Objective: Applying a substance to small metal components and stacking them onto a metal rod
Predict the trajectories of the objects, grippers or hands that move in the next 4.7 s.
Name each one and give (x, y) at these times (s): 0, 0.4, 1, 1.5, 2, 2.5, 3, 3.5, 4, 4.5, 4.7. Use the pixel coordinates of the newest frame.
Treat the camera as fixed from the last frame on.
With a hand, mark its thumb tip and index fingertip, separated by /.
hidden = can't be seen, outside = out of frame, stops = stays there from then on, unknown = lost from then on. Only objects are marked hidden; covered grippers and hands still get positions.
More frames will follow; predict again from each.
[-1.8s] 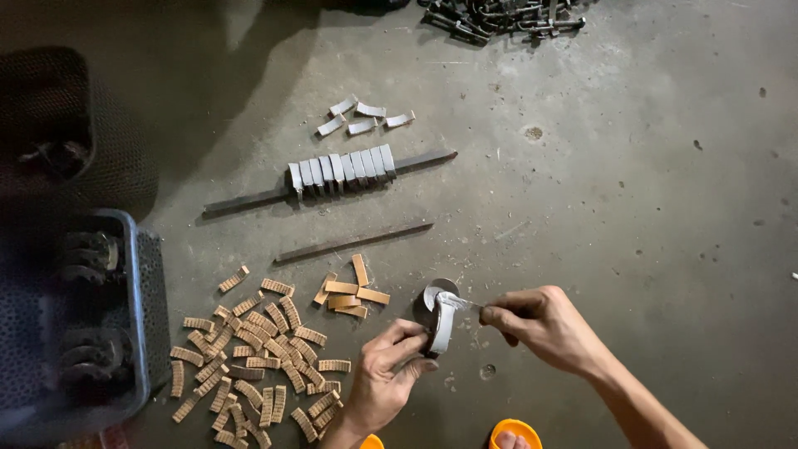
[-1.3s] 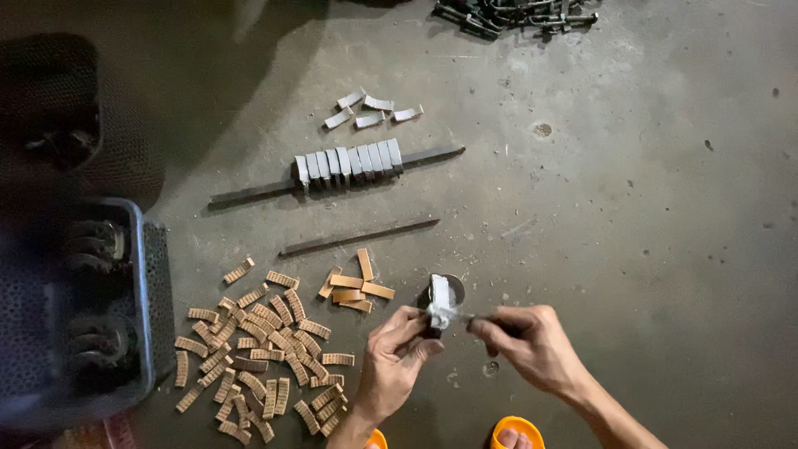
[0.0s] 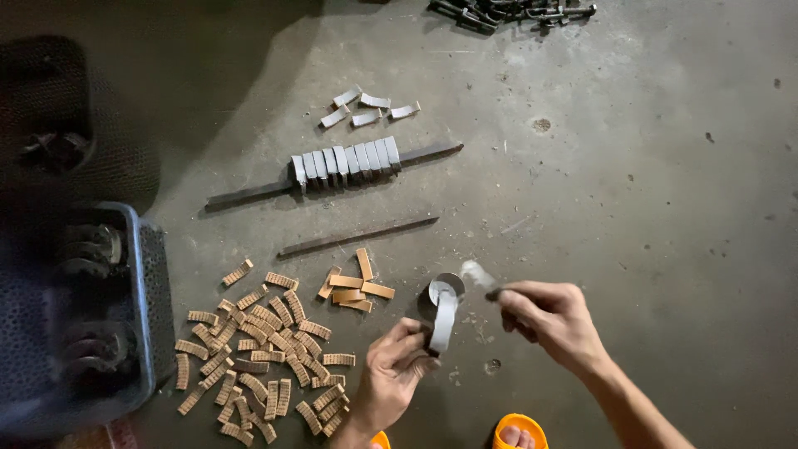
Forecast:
metal spatula with dark handle: (496, 291) (480, 287) (475, 316) (473, 308) (467, 287) stops
curved gray-coated metal shoe: (443, 322) (427, 308) (279, 172) (294, 167) (294, 167) (291, 165) stops
left hand: (438, 364)/(445, 348) (429, 350)/(432, 335) (292, 197)/(288, 193) (297, 203)/(294, 189) (272, 196)/(264, 180) (285, 176)/(267, 160) (290, 173)/(271, 159) (292, 174)/(275, 159) (292, 175)/(272, 160) (294, 174)/(275, 165) (300, 175)/(280, 168)
right hand: (501, 306)/(491, 305) (483, 303)/(481, 286) (482, 331)/(481, 322) (476, 319)/(478, 306) (472, 283)/(470, 274) (465, 151)/(467, 147) (462, 150)/(466, 149) (406, 168)/(414, 156) (439, 146)/(438, 143) (452, 148)/(451, 146) (454, 150)/(453, 143)

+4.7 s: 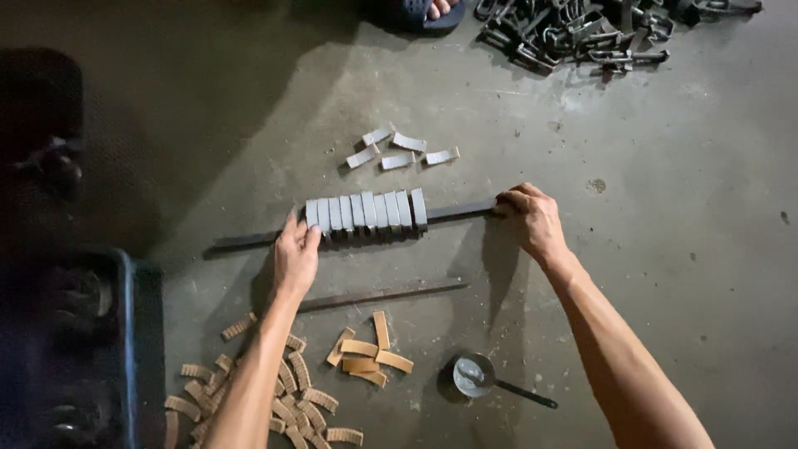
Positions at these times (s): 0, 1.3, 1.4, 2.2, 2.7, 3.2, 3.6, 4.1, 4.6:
curved gray-coated metal shoe: (312, 216) (319, 216) (319, 216) (319, 216) (321, 216) (346, 210) stops
curved gray-coated metal shoe: (323, 216) (331, 215) (331, 215) (331, 215) (332, 214) (356, 209) (366, 217) stops
curved gray-coated metal shoe: (334, 215) (342, 212) (342, 212) (342, 212) (344, 213) (368, 208) (378, 215) stops
curved gray-coated metal shoe: (345, 213) (353, 210) (353, 210) (353, 210) (355, 211) (380, 206) (390, 212) stops
curved gray-coated metal shoe: (357, 211) (365, 207) (365, 207) (365, 207) (367, 207) (391, 204) stops
curved gray-coated metal shoe: (369, 210) (376, 206) (376, 206) (376, 206) (382, 206) (409, 204) (436, 196) stops
bunch of four gray-coated metal shoes: (399, 208) (411, 202) (421, 202) (430, 200) (431, 201) (431, 201) (431, 201) (426, 204) (454, 197)
left hand: (321, 230)/(298, 216) (386, 257)/(382, 251) (403, 253)/(394, 246) (415, 239)/(411, 231) (309, 210)/(292, 208) (339, 214)/(313, 199) (396, 240)/(390, 224) (427, 238)/(411, 232) (456, 232)/(445, 230)
right hand: (498, 210)/(497, 202) (415, 232)/(430, 223) (425, 230)/(441, 221) (466, 223)/(468, 211) (504, 199)/(506, 194) (502, 199)/(503, 200) (451, 218)/(457, 215) (499, 206)/(496, 197) (495, 206)/(496, 204)

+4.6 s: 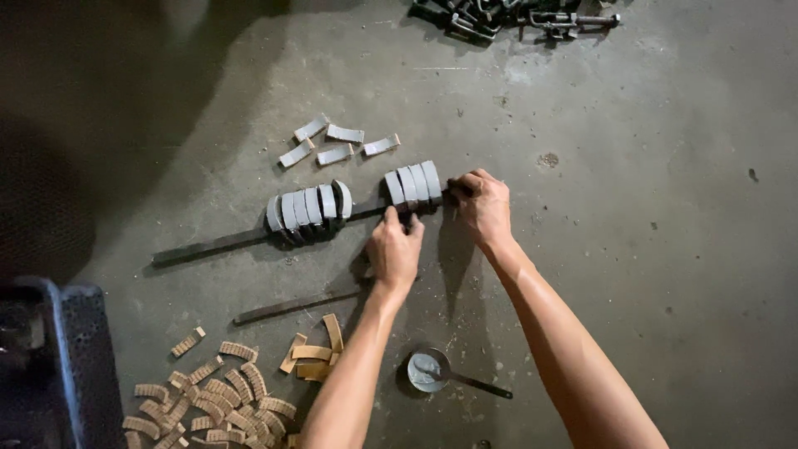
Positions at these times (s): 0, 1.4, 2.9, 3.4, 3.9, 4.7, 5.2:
curved gray-coated metal shoe: (274, 216) (290, 204) (277, 235) stops
curved gray-coated metal shoe: (313, 206) (313, 206) (313, 206) (313, 206) (366, 212) (370, 190) (377, 198)
curved gray-coated metal shoe: (327, 202) (344, 193) (400, 195) (403, 193) (403, 193) (386, 185) (390, 192)
curved gray-coated metal shoe: (343, 200) (343, 200) (343, 200) (343, 200) (343, 200) (386, 186) (404, 188)
bunch of four gray-coated metal shoes: (413, 183) (435, 186) stops
left hand: (413, 221)/(402, 219) (296, 224)/(282, 209) (385, 447)/(380, 423) unknown
right hand: (452, 190)/(452, 189) (359, 213)/(363, 224) (414, 214)/(421, 220) (384, 226)/(398, 224) (393, 229)/(396, 224) (400, 214)/(415, 222) (501, 299)/(510, 301)

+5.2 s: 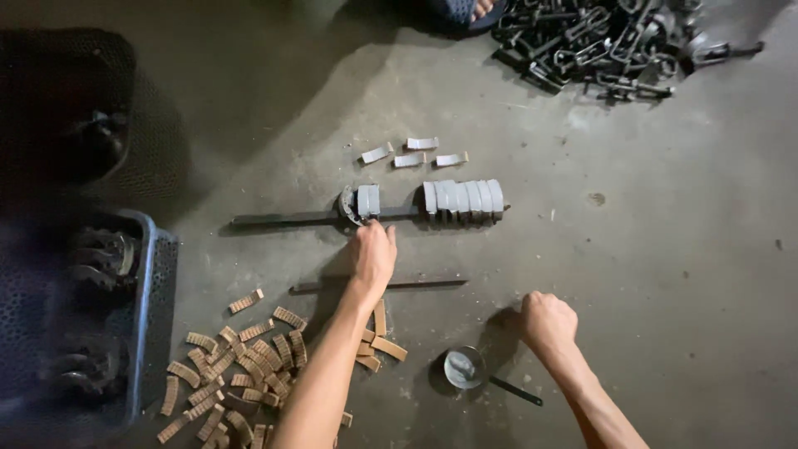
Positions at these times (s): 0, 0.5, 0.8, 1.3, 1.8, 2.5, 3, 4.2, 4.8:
metal spatula with dark handle: (503, 384) (503, 384) (503, 384) (503, 384) (503, 384) hidden hidden (504, 372) (486, 366)
curved gray-coated metal shoe: (347, 206) (347, 206) (347, 206) (347, 206) (347, 206) (390, 188) (397, 186) (405, 205) (405, 205)
curved gray-coated metal shoe: (363, 201) (363, 201) (363, 201) (384, 200) (412, 202) (408, 193) (416, 188) (416, 204) (416, 204)
curved gray-coated metal shoe: (374, 201) (420, 194) (424, 196) (424, 196) (424, 196) (424, 196) (437, 187) (428, 204) (428, 204)
curved gray-coated metal shoe: (429, 197) (429, 197) (429, 197) (429, 197) (429, 197) (429, 197) (444, 185) (439, 203) (439, 203)
left hand: (394, 229)/(378, 229) (422, 221)/(418, 226) (415, 228)/(405, 226) (388, 221)/(385, 226) (385, 232)/(372, 233) (397, 216)/(393, 220) (406, 218)/(402, 219) (448, 406)/(427, 349) (462, 377)/(447, 320)
right hand: (525, 313)/(533, 317) (522, 305)/(526, 312) (527, 302)/(528, 309) (531, 305)/(531, 312) (532, 313)/(535, 319) (431, 222)/(432, 212) (441, 225)/(445, 219) (505, 396)/(530, 374) (498, 385)/(501, 378)

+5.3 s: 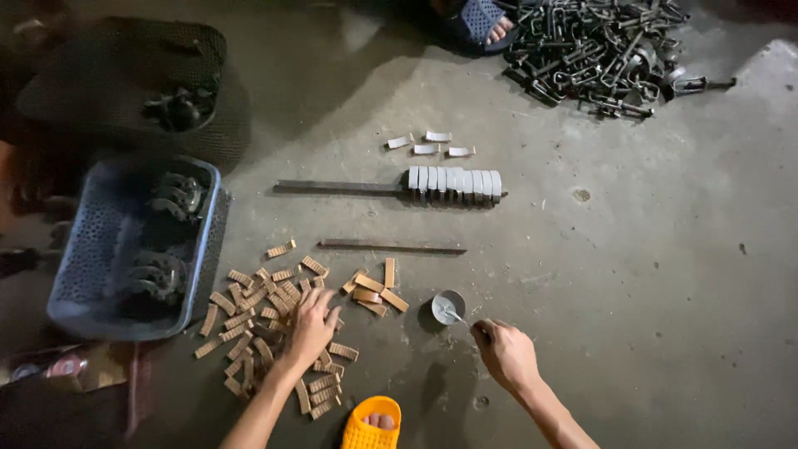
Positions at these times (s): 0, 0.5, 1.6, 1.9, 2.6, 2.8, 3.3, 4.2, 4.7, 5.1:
metal spatula with dark handle: (474, 328) (475, 335) (466, 311) (476, 305) (498, 282) (449, 273) (474, 260) (459, 294) (490, 302) (482, 325)
tan curved lining pad: (352, 282) (349, 285) (448, 272) (436, 269) (439, 289) (438, 303) (441, 279) (430, 271) (368, 189) (349, 116)
left hand: (338, 310)/(336, 293) (343, 304)/(338, 292) (441, 309)/(425, 295) (433, 304)/(418, 297) (426, 292)/(435, 277) (433, 292)/(448, 273) (429, 303)/(426, 287) (425, 304)/(407, 295) (357, 211)/(349, 202) (338, 124)/(334, 113)
right hand: (477, 334)/(479, 334) (477, 340)/(477, 338) (465, 309)/(458, 325) (472, 311)/(469, 313) (487, 290)/(483, 278) (452, 288)/(446, 272) (471, 271)/(466, 264) (460, 303)/(458, 297) (489, 303)/(484, 306) (484, 326)/(481, 329)

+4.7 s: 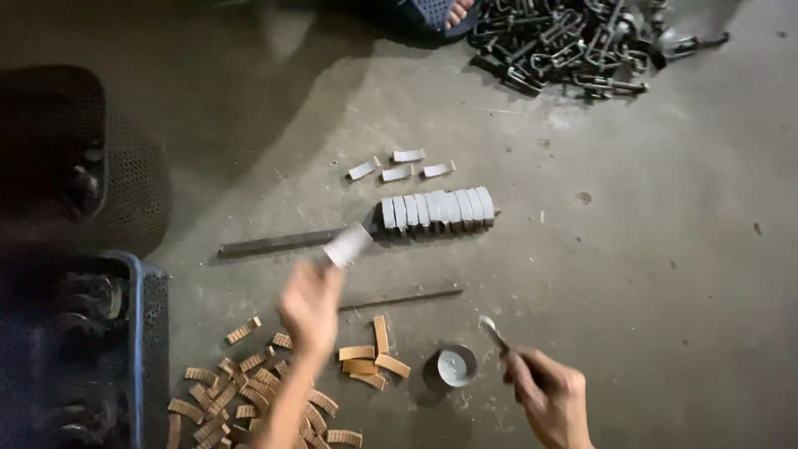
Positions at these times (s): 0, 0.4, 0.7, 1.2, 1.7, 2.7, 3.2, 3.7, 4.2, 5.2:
metal spatula with dark handle: (509, 350) (497, 363) (501, 357) (491, 361) (460, 363) (500, 333) (483, 301) (460, 340) (471, 344) (493, 350)
tan curved lining pad: (348, 244) (307, 142) stops
tan curved lining pad: (357, 353) (357, 353) (357, 353) (358, 329) (435, 338) (443, 365) (456, 342) (433, 322) (430, 330) (310, 156)
left hand: (338, 269)/(326, 261) (295, 152)/(288, 139) (310, 205)/(309, 200) (344, 339)/(345, 329) (434, 372)/(416, 364) (421, 357)/(429, 335) (451, 372)/(434, 337) (433, 357)/(417, 352) (432, 365)/(414, 352) (291, 171)/(282, 154)
right hand: (511, 360)/(505, 362) (503, 371)/(500, 374) (505, 366)/(500, 365) (491, 369)/(489, 375) (462, 367)/(453, 379) (493, 352)/(484, 337) (477, 325)/(472, 310) (460, 347)/(452, 350) (473, 354)/(472, 352) (493, 357)/(488, 361)

